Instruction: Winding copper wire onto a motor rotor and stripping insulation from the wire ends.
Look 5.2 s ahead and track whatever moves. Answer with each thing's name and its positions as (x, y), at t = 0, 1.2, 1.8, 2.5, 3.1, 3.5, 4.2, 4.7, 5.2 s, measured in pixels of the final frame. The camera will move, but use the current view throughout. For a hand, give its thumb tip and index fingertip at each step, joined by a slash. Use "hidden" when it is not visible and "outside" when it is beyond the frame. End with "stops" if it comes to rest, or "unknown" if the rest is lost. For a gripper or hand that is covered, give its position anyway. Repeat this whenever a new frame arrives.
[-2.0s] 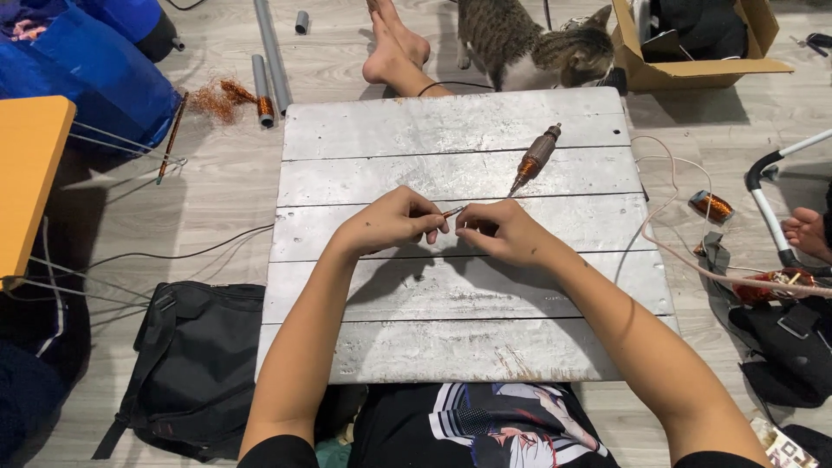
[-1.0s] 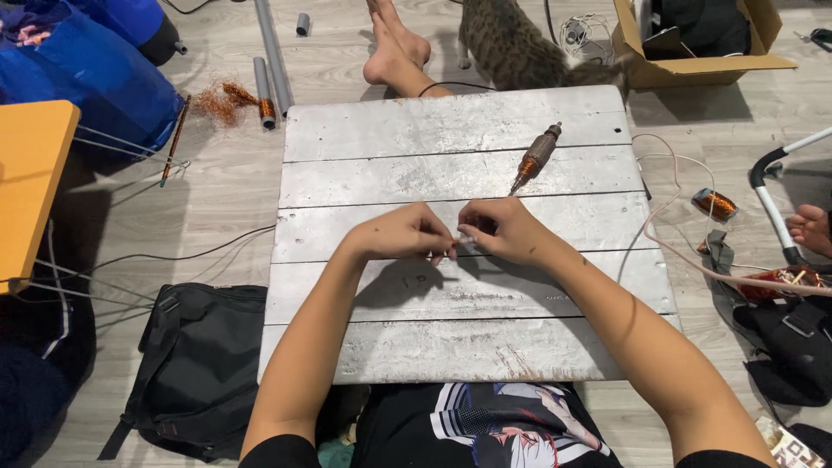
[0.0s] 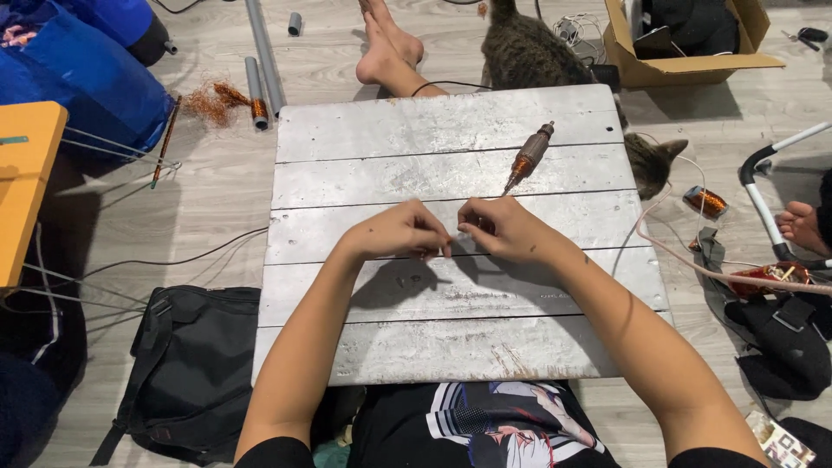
thin metal rod wound with copper: (449, 238) (453, 239) (453, 233) (431, 230) (459, 198) (493, 238) (471, 236) (484, 247) (434, 210)
left hand: (442, 243)/(448, 256) (447, 245)/(448, 257) (450, 239)/(447, 256) (451, 209)/(451, 229) (458, 203)/(453, 225) (492, 244)/(475, 264) (471, 239)/(467, 256) (484, 246)/(481, 262) (450, 192)/(445, 218)
right hand: (465, 227)/(462, 222) (461, 234)/(462, 228) (463, 227)/(457, 221) (483, 221)/(487, 219) (500, 214)/(495, 207) (503, 210)/(501, 207) (504, 237)/(497, 231) (499, 224)/(504, 224) (501, 229)/(502, 226)

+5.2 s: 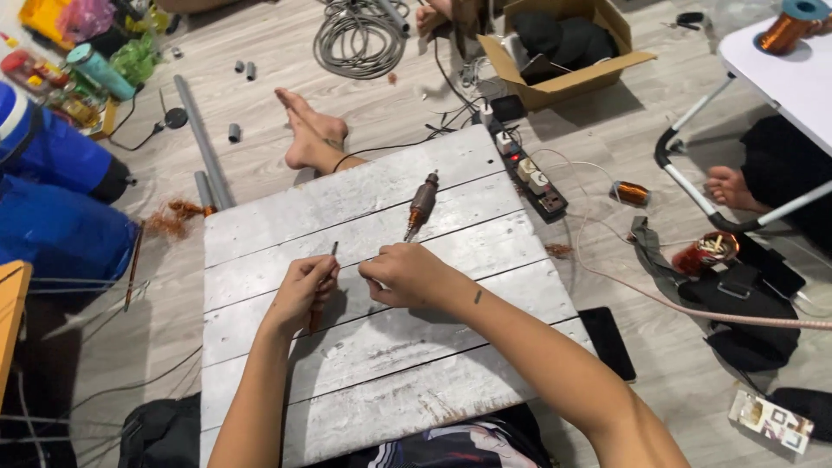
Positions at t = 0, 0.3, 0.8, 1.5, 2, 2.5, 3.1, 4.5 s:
thin metal rod wound with copper: (322, 276) (296, 304) (331, 319) (317, 348) (314, 330) (311, 314) (338, 326) (312, 351)
thin copper wire: hidden hidden hidden hidden hidden (337, 325) (358, 284) (334, 326)
left hand: (333, 256)/(336, 279) (301, 285)/(304, 306) (329, 324)/(332, 341) (318, 353)/(317, 363) (339, 339)/(336, 346) (304, 319)/(312, 329) (332, 331)/(330, 339) (318, 360)/(313, 368)
right hand: (378, 279)/(376, 277) (349, 298)/(338, 288) (335, 322)/(306, 267) (338, 344)/(319, 338) (331, 333)/(336, 329) (340, 332)/(341, 327) (344, 326)/(344, 322) (335, 323)/(339, 319)

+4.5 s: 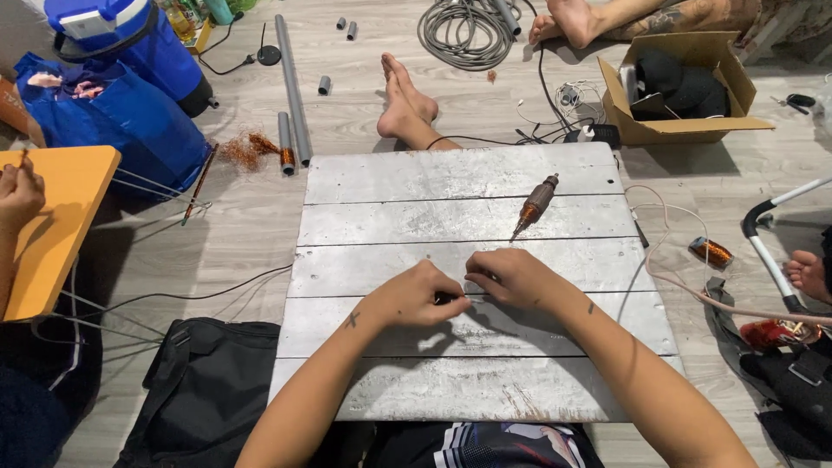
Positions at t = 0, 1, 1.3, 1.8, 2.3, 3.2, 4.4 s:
thin metal rod wound with copper: (455, 295) (455, 292) (457, 303) (436, 249) (458, 308) (455, 317) (458, 290)
thin copper wire: (469, 278) (468, 278) (469, 272) (485, 255) (468, 270) (467, 289) (483, 255)
left hand: (462, 304)/(451, 312) (459, 294)/(453, 305) (462, 307)/(451, 311) (435, 255)/(430, 267) (460, 310)/(456, 318) (456, 327)/(451, 342) (456, 292)/(455, 306)
right hand: (471, 276)/(476, 273) (474, 277)/(468, 276) (472, 272)/(468, 269) (471, 291)/(465, 286) (472, 270)/(468, 268) (472, 288)/(469, 288) (468, 292)/(470, 292)

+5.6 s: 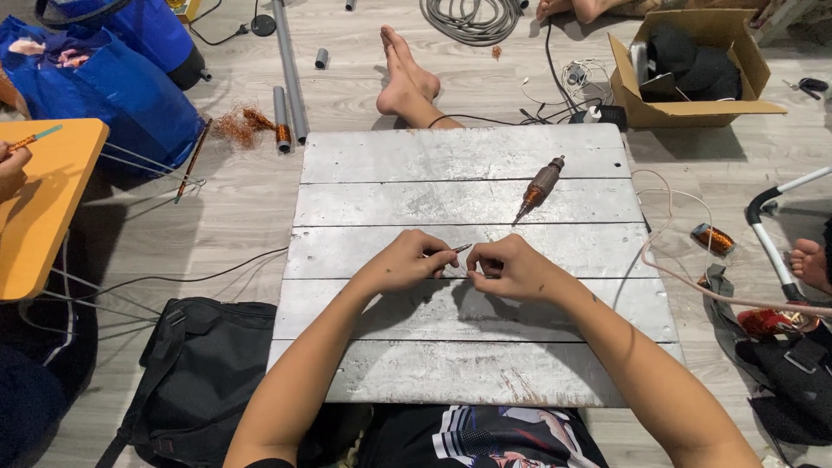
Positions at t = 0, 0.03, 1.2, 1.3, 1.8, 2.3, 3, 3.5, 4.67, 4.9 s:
thin metal rod wound with copper: (455, 251) (455, 251) (450, 245) (451, 242) (469, 304) (448, 245) (459, 271) (455, 241) (456, 256) (450, 240)
thin copper wire: (471, 270) (471, 270) (471, 268) (470, 268) (467, 268) (488, 239) (475, 247) (465, 253) (467, 260) (467, 261)
left hand: (450, 255)/(453, 270) (451, 256)/(453, 271) (445, 249)/(449, 265) (447, 246)/(452, 263) (463, 306)/(463, 318) (442, 251)/(444, 265) (454, 274)/(453, 288) (449, 246)/(453, 262) (451, 262)/(453, 270) (445, 247)/(448, 256)
right hand: (473, 276)/(477, 275) (473, 276)/(476, 275) (473, 275)/(471, 271) (473, 272)/(469, 270) (471, 264)/(469, 262) (468, 275)/(468, 270) (465, 267)/(468, 266) (471, 264)/(472, 258) stops

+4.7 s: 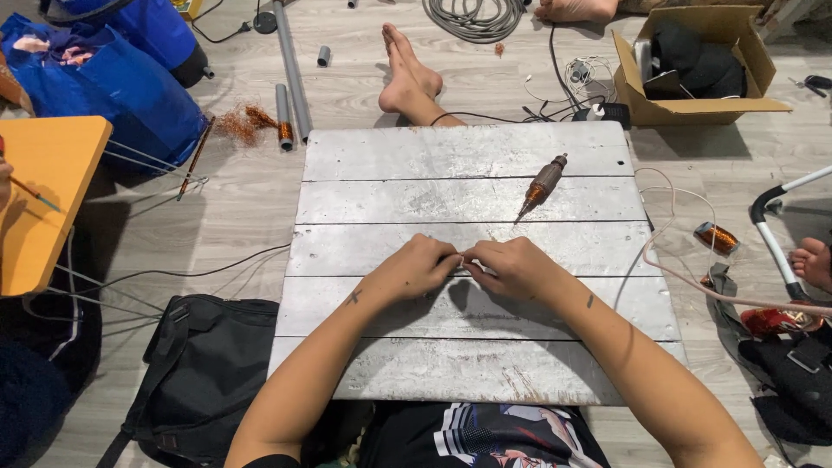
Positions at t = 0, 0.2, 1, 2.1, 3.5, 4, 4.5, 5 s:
thin metal rod wound with copper: (458, 255) (452, 239) (468, 301) (449, 247) (451, 256) (464, 298) (457, 262) (456, 258)
left hand: (453, 261)/(455, 269) (446, 246)/(450, 255) (465, 305)/(463, 319) (448, 254)/(447, 268) (447, 266)/(448, 281) (464, 302)/(464, 312) (456, 270)/(453, 279) (453, 264)/(459, 272)
right hand: (469, 264)/(469, 260) (471, 264)/(472, 257) (472, 268)/(469, 262) (472, 278)/(472, 271) (472, 285)/(482, 279) (473, 276)/(477, 273) (469, 280)/(475, 276) (473, 270)/(476, 266)

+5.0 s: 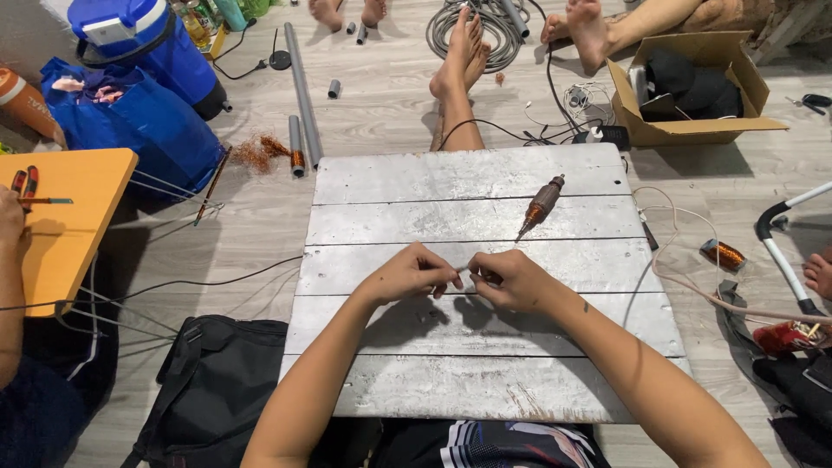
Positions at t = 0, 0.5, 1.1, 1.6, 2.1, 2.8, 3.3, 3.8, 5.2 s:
thin metal rod wound with copper: (458, 270) (470, 309) (463, 269) (457, 251) (457, 260) (452, 260) (452, 272) (460, 291) (452, 267)
left hand: (454, 276)/(461, 284) (464, 316)/(465, 326) (461, 277)/(463, 288) (457, 255)/(460, 272) (456, 265)/(454, 283) (454, 268)/(454, 287) (449, 276)/(450, 290) (457, 288)/(454, 302) (450, 271)/(451, 283)

